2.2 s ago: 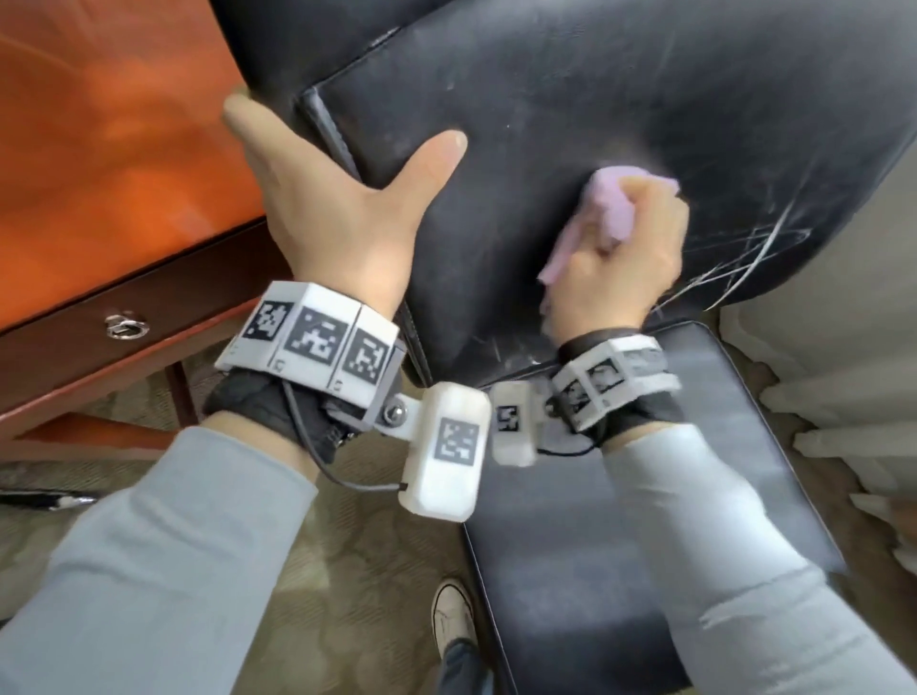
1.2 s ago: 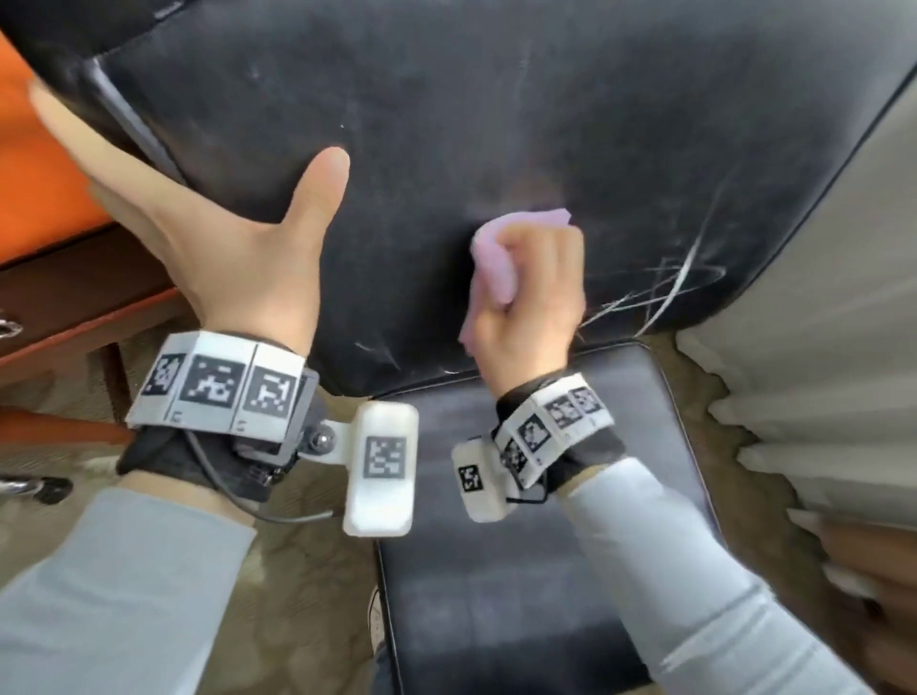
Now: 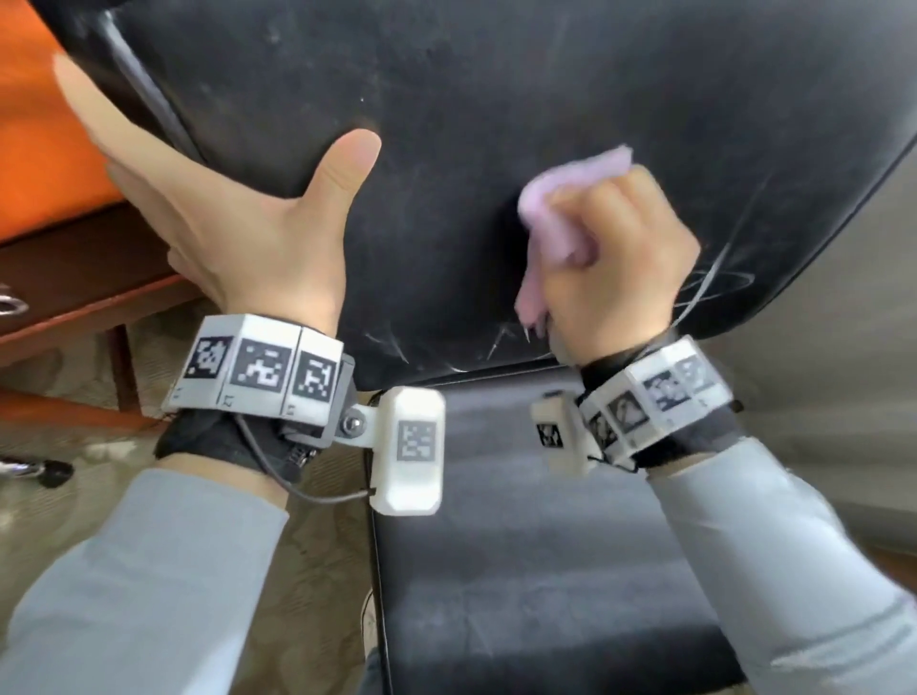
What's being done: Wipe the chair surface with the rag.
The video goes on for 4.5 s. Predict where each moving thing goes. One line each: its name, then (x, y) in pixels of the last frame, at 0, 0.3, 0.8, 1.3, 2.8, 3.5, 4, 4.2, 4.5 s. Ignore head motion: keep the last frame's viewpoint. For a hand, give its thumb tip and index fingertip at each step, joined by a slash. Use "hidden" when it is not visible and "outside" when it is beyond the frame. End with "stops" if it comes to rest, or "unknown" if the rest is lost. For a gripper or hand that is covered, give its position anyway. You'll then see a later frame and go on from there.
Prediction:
pink cleaning rag: (556, 226) (539, 319) (417, 344) (441, 356) (440, 383) (549, 311) (517, 330) (514, 341) (546, 327)
black leather swivel chair: (494, 315) (490, 318) (505, 350) (503, 364) (532, 380) (510, 378) (492, 377) stops
left hand: (353, 133)/(127, 127) (341, 159)/(119, 120) (334, 238)/(219, 191) (325, 256)/(194, 181) (335, 264)/(195, 206) (383, 289)/(228, 236) (375, 290)/(228, 241) stops
right hand: (573, 242)/(549, 237) (543, 320)/(529, 318) (413, 359)/(392, 345) (420, 346)/(420, 354) (454, 380)/(448, 384) (567, 320)/(561, 311) (530, 341)/(528, 336) (518, 351)/(507, 342) (561, 329)/(554, 320)

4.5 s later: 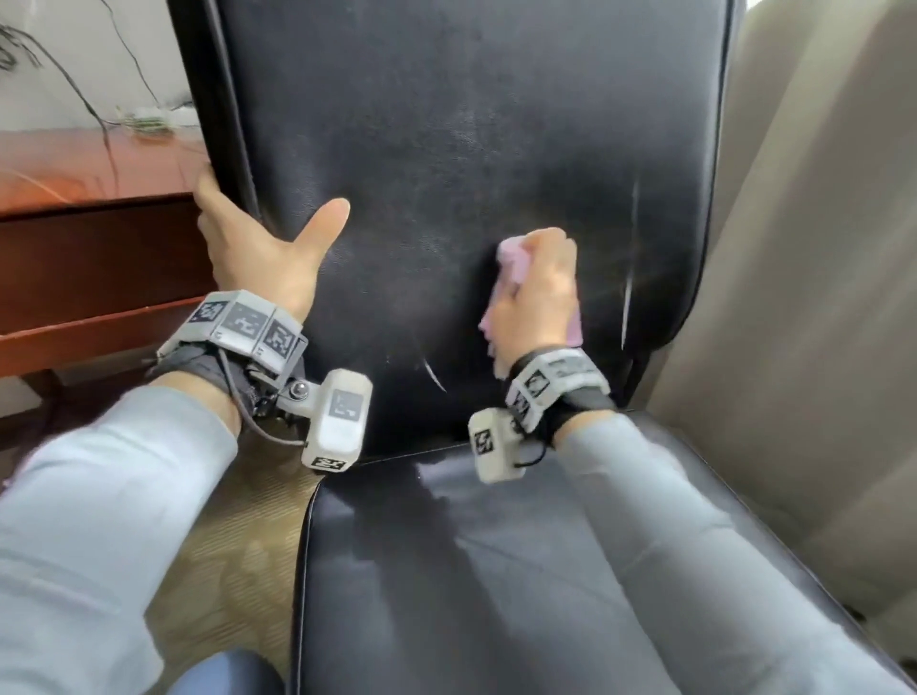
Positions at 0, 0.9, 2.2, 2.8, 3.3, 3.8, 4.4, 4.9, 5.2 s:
pink cleaning rag: (512, 275) (627, 147) (642, 366) (633, 346) (631, 295) (562, 342) (537, 341) (434, 398) (537, 294)
black leather swivel chair: (466, 358) (468, 345) (472, 359) (472, 360) (475, 355) (479, 350) (477, 345) (481, 333) (471, 352)
left hand: (338, 201)/(214, 170) (325, 203)/(195, 167) (332, 203)/(204, 174) (334, 201)/(212, 173) (334, 199)/(211, 177) (335, 198)/(215, 172) stops
right hand: (526, 276)/(516, 260) (655, 120)/(651, 130) (670, 350)/(664, 346) (674, 325)/(675, 323) (656, 277)/(656, 275) (579, 315)/(573, 325) (557, 308)/(552, 314) (454, 372)/(452, 380) (573, 269)/(563, 275)

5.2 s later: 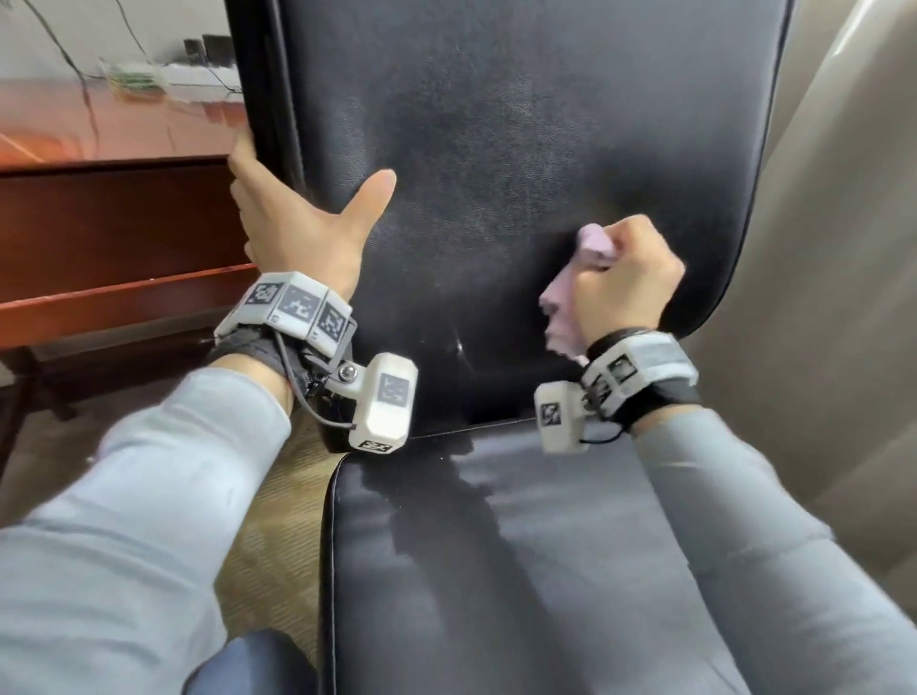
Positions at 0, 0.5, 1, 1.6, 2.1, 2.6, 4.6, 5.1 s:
pink cleaning rag: (576, 279) (512, 353) (554, 294) (501, 294) (484, 266) (623, 306) (276, 612) (495, 398)
black leather swivel chair: (509, 337) (507, 325) (509, 341) (506, 333) (504, 339) (515, 347) (516, 311) (526, 232)
left hand: (386, 170)/(254, 138) (394, 170)/(267, 142) (393, 169)/(267, 140) (392, 168)/(265, 135) (390, 170)/(264, 140) (394, 174)/(271, 142) (385, 166)/(256, 150) (378, 208)/(271, 170)
right hand: (614, 255)/(605, 261) (531, 328)/(531, 334) (590, 257)/(587, 262) (532, 277)/(534, 267) (520, 257)/(513, 239) (658, 301)/(663, 290) (257, 628)/(280, 631) (510, 398)/(505, 377)

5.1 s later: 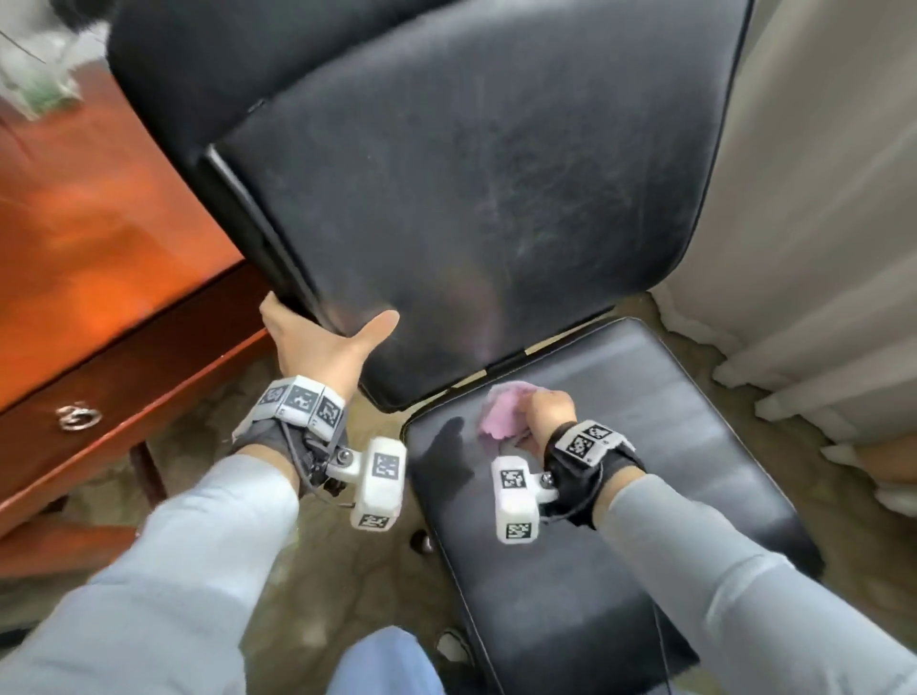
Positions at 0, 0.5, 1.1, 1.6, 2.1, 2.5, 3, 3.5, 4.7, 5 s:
pink cleaning rag: (506, 410) (403, 439) (468, 102) (259, 155) outside hidden hidden outside outside (222, 607)
black leather swivel chair: (509, 294) (454, 265) (386, 240) (202, 277) outside outside outside outside outside outside
left hand: (392, 316)/(290, 288) (331, 309)/(288, 259) (129, 59)/(195, 91) outside/(32, 242) outside outside outside outside outside outside
right hand: (515, 401)/(510, 399) (419, 418)/(398, 424) (419, 201)/(416, 89) (233, 245)/(217, 136) outside unknown

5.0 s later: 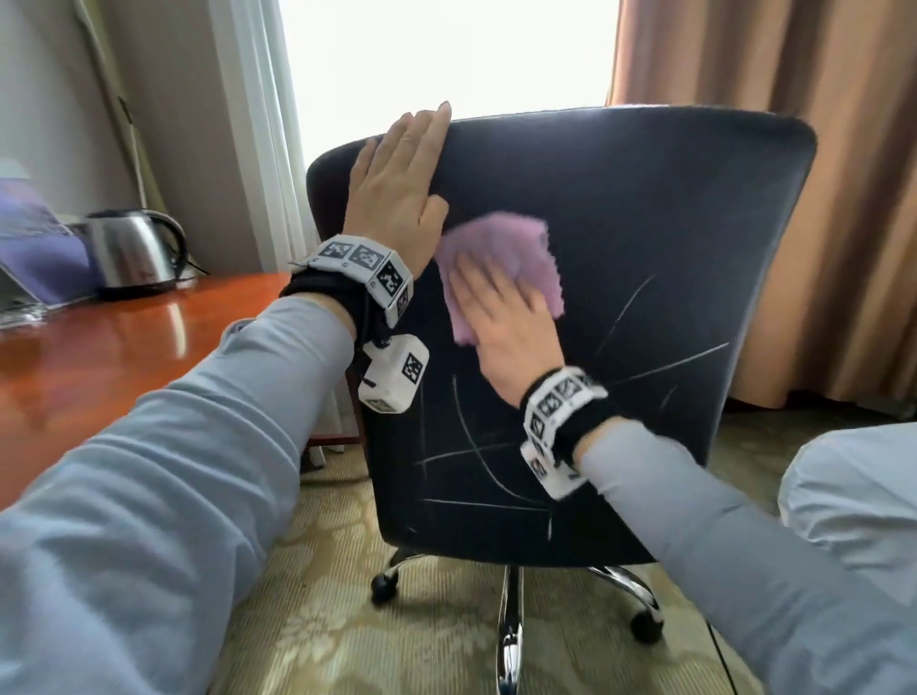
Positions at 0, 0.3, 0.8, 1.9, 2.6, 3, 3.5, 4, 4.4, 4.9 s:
pink cleaning rag: (502, 272) (522, 183) (503, 167) (455, 376) (459, 302) (465, 418) (497, 349) (533, 358) (544, 406) (557, 384)
black leather swivel chair: (552, 337) (547, 346) (545, 347) (552, 346) (557, 352) (563, 355) (560, 349) (559, 341) stops
left hand: (425, 201)/(436, 108) (427, 217)/(435, 116) (369, 194)/(409, 105) (366, 225)/(380, 131) (380, 227)/(387, 128) (377, 230)/(388, 129) (392, 235)/(396, 135) (389, 230)/(400, 131) (387, 236)/(396, 136) (407, 234)/(396, 134)
right hand: (481, 326)/(464, 265) (491, 242)/(489, 167) (468, 236)/(455, 152) (436, 423)/(415, 370) (445, 366)/(419, 312) (474, 463)/(442, 421) (500, 402)/(467, 354) (543, 400)/(518, 347) (564, 445)/(535, 389) (569, 424)/(544, 367)

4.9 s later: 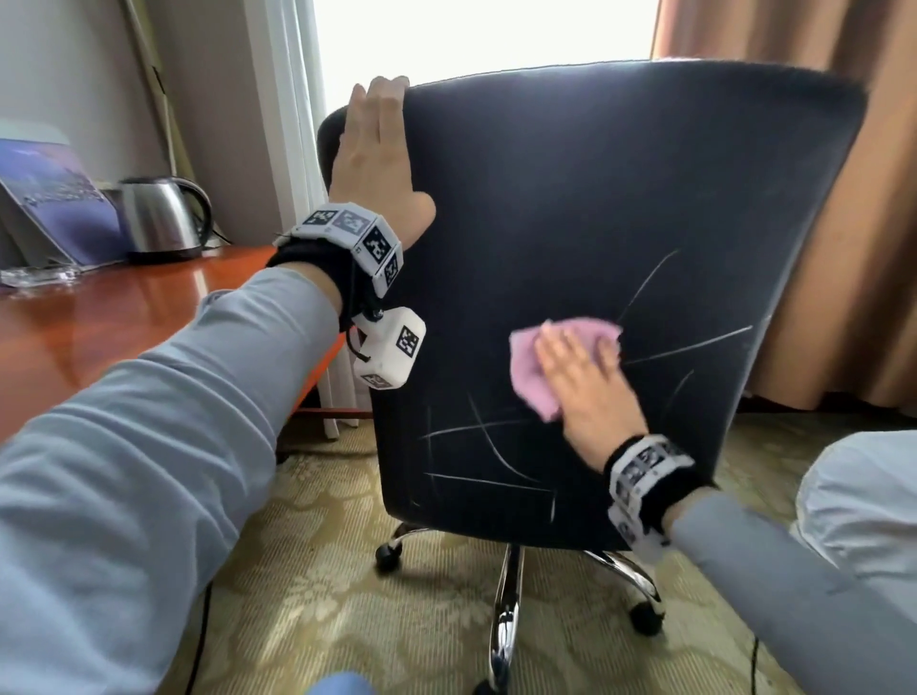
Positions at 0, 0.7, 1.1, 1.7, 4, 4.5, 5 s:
pink cleaning rag: (559, 363) (664, 222) (623, 285) (725, 305) hidden hidden hidden
black leather swivel chair: (566, 315) (574, 295) (578, 295) (592, 297) hidden hidden hidden
left hand: (408, 198)/(399, 92) (611, 184)/(627, 78) (612, 182)/(626, 78) (660, 222)/(642, 77) unknown
right hand: (570, 405)/(547, 344) (677, 257)/(662, 222) (649, 313)/(624, 295) (722, 331)/(731, 320) unknown

